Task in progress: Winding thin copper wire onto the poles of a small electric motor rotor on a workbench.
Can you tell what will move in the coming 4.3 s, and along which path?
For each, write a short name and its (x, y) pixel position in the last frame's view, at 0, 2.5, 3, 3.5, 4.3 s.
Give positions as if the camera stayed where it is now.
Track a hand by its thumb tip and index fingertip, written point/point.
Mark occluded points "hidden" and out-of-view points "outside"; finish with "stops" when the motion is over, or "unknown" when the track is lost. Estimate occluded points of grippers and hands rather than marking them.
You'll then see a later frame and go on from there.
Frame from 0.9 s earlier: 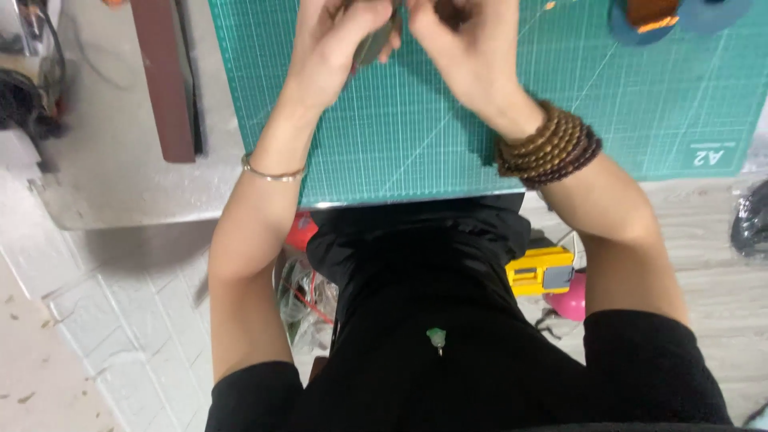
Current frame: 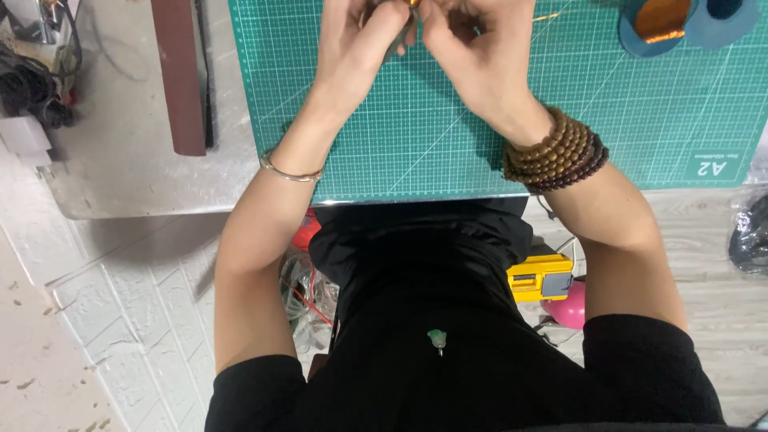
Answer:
copper-wound rotor on a dark green handle: (403, 17) (395, 42) hidden hidden (404, 30)
left hand: (405, 4)/(407, 23) (398, 8)/(378, 37) unknown

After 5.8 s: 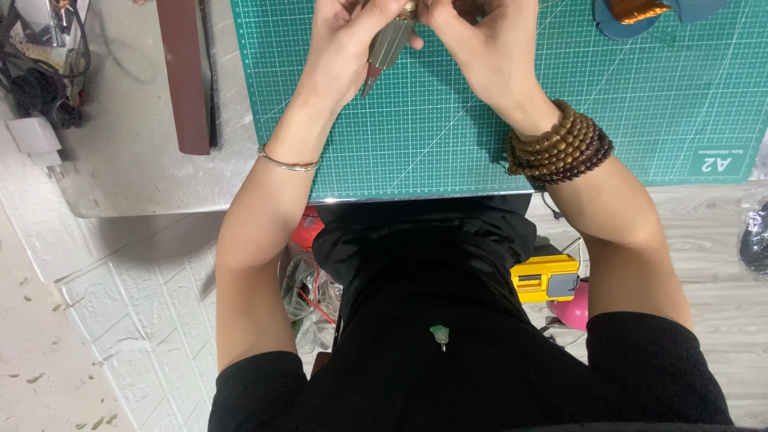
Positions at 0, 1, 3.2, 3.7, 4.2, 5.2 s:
copper-wound rotor on a dark green handle: (394, 35) (397, 29) (392, 45) (389, 41) (389, 1) (393, 27)
blue spool of copper wire: (648, 11) (643, 4) (595, 10) stops
left hand: outside outside (409, 14)/(413, 37) (401, 11)/(413, 14) (422, 9)/(410, 6) outside/(404, 19)

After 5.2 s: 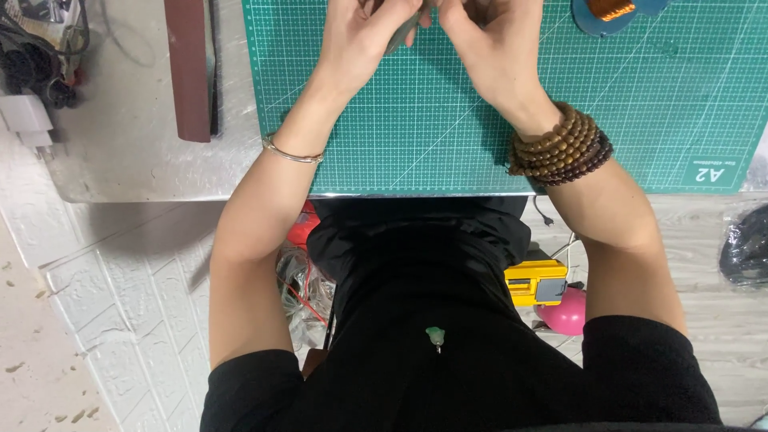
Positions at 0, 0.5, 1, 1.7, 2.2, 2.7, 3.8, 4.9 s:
copper-wound rotor on a dark green handle: (407, 23) (398, 31) (395, 36) (403, 31) (405, 16) (404, 26) (412, 27) (415, 22)
left hand: outside/(418, 16) outside/(417, 23) outside/(414, 29) outside outside/(421, 10) (406, 11)/outside (415, 19)/outside (427, 8)/outside
right hand: outside/(433, 2) (425, 1)/(426, 27) outside/(436, 20) outside/(448, 26) outside/(436, 9) (431, 2)/(431, 25) (433, 10)/(443, 33) outside/(442, 20)

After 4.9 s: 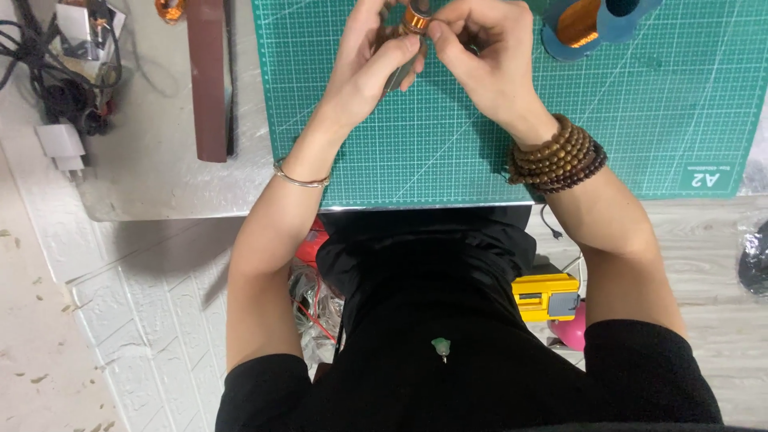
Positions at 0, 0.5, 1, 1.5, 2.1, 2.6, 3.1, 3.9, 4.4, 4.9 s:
copper-wound rotor on a dark green handle: (408, 48) (406, 31) (404, 48) (410, 28) (411, 19) (411, 21) (412, 37) (409, 50) (409, 53) (403, 56)
left hand: (419, 36)/outside (417, 18)/outside (407, 18)/(423, 16) (422, 21)/(434, 7) (421, 16)/outside (426, 17)/outside (416, 14)/outside (428, 28)/outside (416, 30)/(424, 12) (408, 26)/(412, 33)

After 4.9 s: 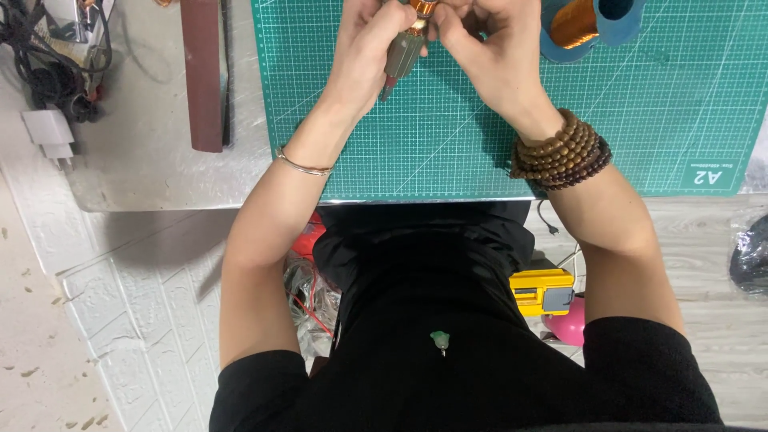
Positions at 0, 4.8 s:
left hand: (413, 11)/(418, 19) (417, 24)/(425, 37)

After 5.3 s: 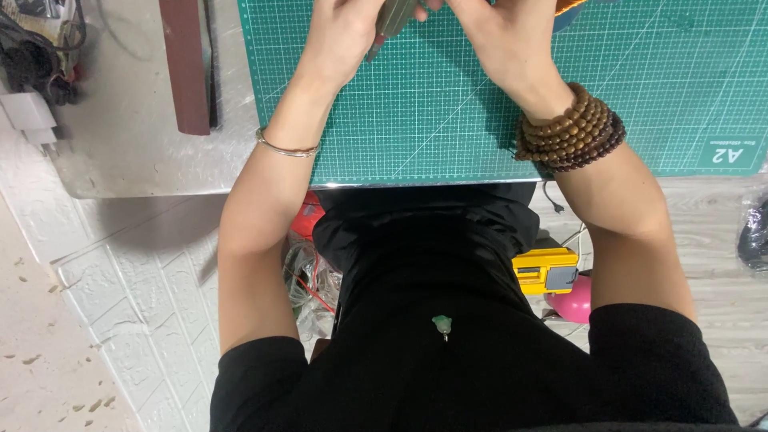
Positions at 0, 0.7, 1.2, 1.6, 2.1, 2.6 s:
copper-wound rotor on a dark green handle: (397, 13) outside (392, 4) (392, 3) (392, 2) outside
left hand: outside outside outside outside outside (401, 0)/outside

